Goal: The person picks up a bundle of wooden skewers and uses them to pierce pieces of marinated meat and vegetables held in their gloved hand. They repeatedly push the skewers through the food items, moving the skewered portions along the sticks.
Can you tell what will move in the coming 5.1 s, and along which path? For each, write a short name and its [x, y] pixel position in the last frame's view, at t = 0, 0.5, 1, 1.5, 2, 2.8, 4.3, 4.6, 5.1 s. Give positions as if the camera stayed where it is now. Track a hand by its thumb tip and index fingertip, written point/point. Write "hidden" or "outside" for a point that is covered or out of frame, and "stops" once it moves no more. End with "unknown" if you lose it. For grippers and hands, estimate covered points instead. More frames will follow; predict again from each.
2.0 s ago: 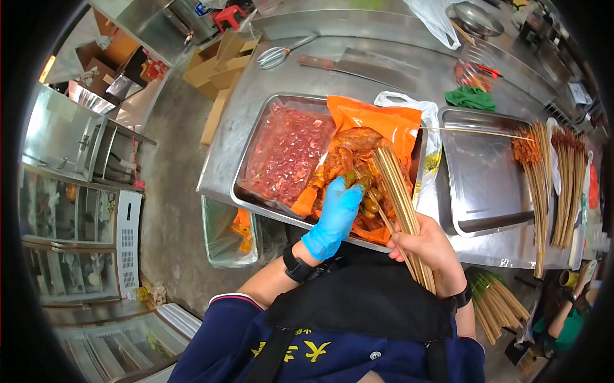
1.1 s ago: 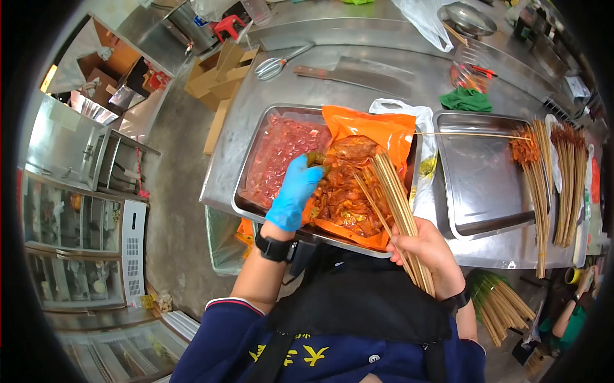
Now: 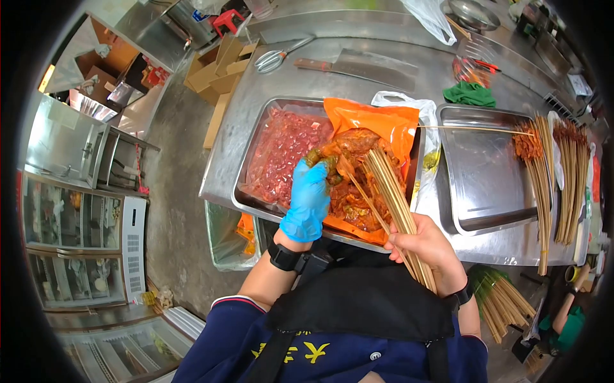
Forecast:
bundle of wooden skewers: [402, 215] [403, 215] [403, 215] [403, 213] [405, 213] [403, 212] [417, 213] [404, 213] [414, 211]
orange marinated meat strip: [338, 159] [340, 168] [350, 174] [360, 181] [360, 178] [366, 183] [378, 198] hidden hidden
left hand: [328, 159]/[336, 147] [338, 171]/[343, 155] [335, 166]/[343, 155] [346, 172]/[359, 164] [342, 170]/[351, 155] [354, 184]/[361, 164] [363, 186]/[361, 163] [370, 177]/[366, 162] [380, 207]/[386, 195]
right hand: [393, 237]/[392, 232] [393, 236]/[393, 230] [393, 238]/[393, 231] [394, 236]/[394, 230] [395, 234]/[395, 228] [394, 233]/[393, 227] [405, 229]/[407, 222] [399, 237]/[393, 228] [407, 231]/[397, 223]

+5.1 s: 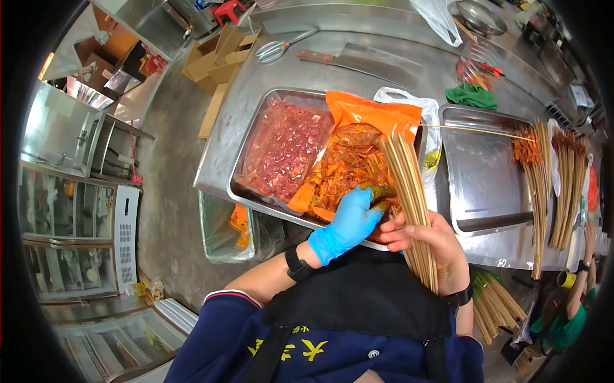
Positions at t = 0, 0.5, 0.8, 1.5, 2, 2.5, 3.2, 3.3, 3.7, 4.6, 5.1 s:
bundle of wooden skewers: [415, 210] [402, 212] [400, 212] [409, 212] [412, 212] [412, 214] [412, 213] [412, 213] [406, 214] [404, 214] [401, 215]
left hand: [380, 203]/[387, 192] [365, 184]/[375, 172] [363, 186]/[372, 180] [307, 168]/[313, 160] [348, 204]/[347, 192] [325, 178]/[333, 169] [335, 173]/[326, 168] [329, 167]/[324, 164] [322, 158]/[332, 148] [322, 153]/[329, 141] [334, 166]/[339, 151]
right hand: [408, 229]/[398, 220] [391, 230]/[383, 222] [390, 228]/[384, 220] [399, 226]/[398, 223] [403, 226]/[402, 224] [402, 226]/[401, 225] [402, 227]/[399, 224] [402, 227]/[400, 225] [396, 228]/[394, 225] [393, 230]/[390, 227] [390, 231]/[388, 227]

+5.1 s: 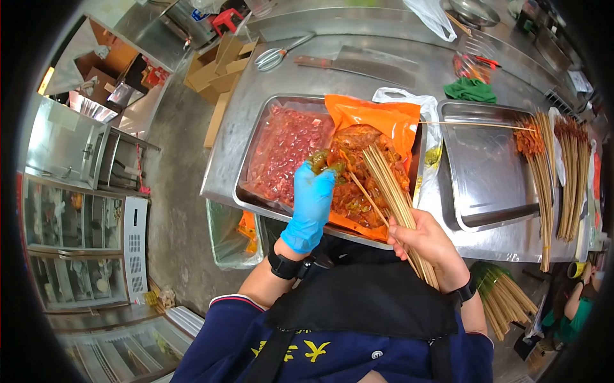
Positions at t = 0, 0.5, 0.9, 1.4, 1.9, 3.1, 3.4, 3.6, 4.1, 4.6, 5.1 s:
orange marinated meat strip: [337, 161] [348, 170] [361, 179] [359, 176] [382, 194] hidden hidden hidden hidden hidden hidden
left hand: [334, 168]/[338, 153] [336, 158]/[345, 151] [345, 164]/[357, 156] [344, 169]/[349, 153] [371, 190]/[380, 179] [362, 180]/[371, 171] [349, 184]/[359, 175] [349, 183]/[360, 172] stops

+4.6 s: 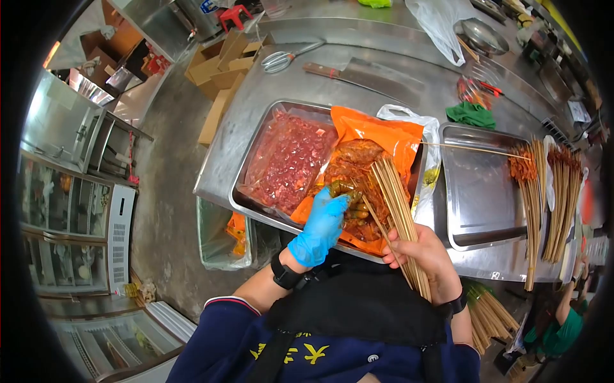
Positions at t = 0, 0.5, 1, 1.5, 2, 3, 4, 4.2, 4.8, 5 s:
bundle of wooden skewers: [405, 226] [403, 224] [405, 225] [404, 227] [426, 224] [406, 226] stops
orange marinated meat strip: hidden hidden hidden hidden hidden hidden [335, 179] [332, 173] [347, 176] [356, 175]
left hand: [349, 195]/[358, 184] [353, 193]/[359, 185] [359, 195]/[364, 189] [358, 198]/[365, 189] [364, 236]/[368, 225] [332, 181]/[338, 174] [334, 187]/[335, 178] [322, 169]/[329, 162] [346, 181]/[345, 170] [349, 185]/[350, 173]
right hand: [394, 242]/[392, 237] [394, 241]/[392, 236] [395, 241]/[392, 236] [394, 243]/[391, 237] [416, 237]/[416, 231] [397, 241]/[396, 235] stops

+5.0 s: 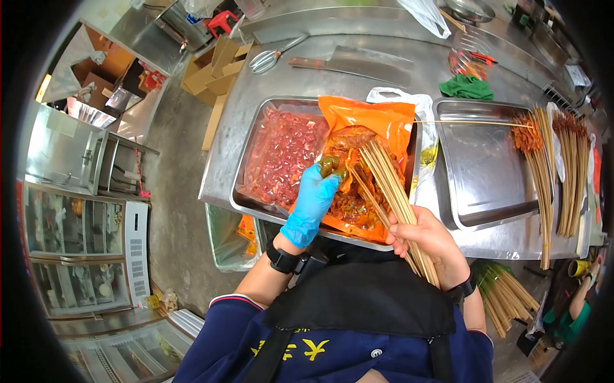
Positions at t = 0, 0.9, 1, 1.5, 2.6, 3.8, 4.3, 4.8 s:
orange marinated meat strip: [346, 163] [335, 159] [330, 157] [330, 156] [325, 161] [351, 177] [348, 175] [354, 178]
left hand: [340, 174]/[340, 162] [330, 155]/[342, 146] [326, 152]/[337, 144] [324, 157]/[333, 146] [309, 157]/[319, 142] [335, 169]/[340, 156] [332, 162]/[342, 153] [338, 166]/[348, 158]

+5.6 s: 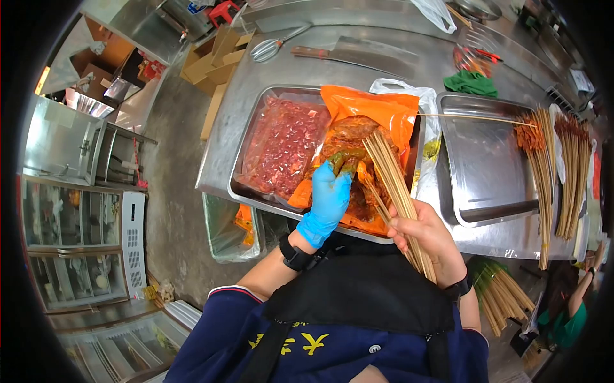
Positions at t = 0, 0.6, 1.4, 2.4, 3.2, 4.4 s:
orange marinated meat strip: [364, 172] [356, 166] [373, 184] [372, 186] hidden hidden
left hand: [349, 169]/[356, 156] [332, 152]/[344, 142] [361, 172]/[371, 164] [358, 173]/[366, 164] [349, 169]/[360, 162] [325, 184]/[326, 177]
right hand: [395, 223]/[393, 215] [395, 222]/[394, 214] [397, 219]/[396, 211] [396, 219]/[394, 214] [391, 221]/[379, 214] [395, 213]/[392, 202]

